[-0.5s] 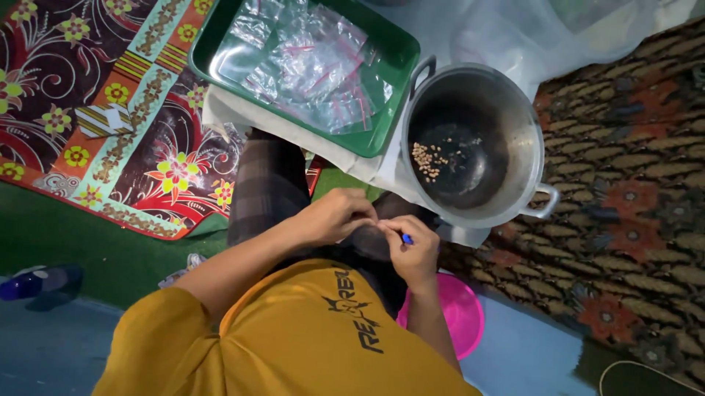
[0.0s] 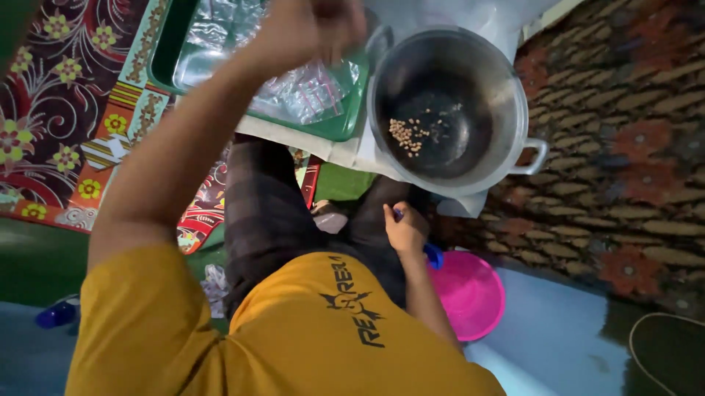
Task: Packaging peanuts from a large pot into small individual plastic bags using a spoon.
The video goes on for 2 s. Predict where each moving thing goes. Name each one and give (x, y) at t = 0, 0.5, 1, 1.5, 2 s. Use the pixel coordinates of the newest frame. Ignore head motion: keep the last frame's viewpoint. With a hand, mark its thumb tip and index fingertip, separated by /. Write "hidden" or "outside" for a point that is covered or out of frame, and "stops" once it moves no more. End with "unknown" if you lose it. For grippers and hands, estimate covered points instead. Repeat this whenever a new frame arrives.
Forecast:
blue plastic spoon: (399, 216) (398, 218) (401, 222) (402, 222) (393, 230)
small empty clear plastic bag: hidden hidden (301, 109) (297, 96) (293, 154)
left hand: (350, 74)/(359, 61) (326, 99)/(325, 69) (308, 107)/(303, 94) (302, 87)/(305, 88) (313, 151)/(313, 143)
right hand: (386, 209)/(396, 214) (385, 209)/(394, 215) (390, 212)/(398, 219) (388, 214)/(397, 225) (359, 232)/(363, 220)

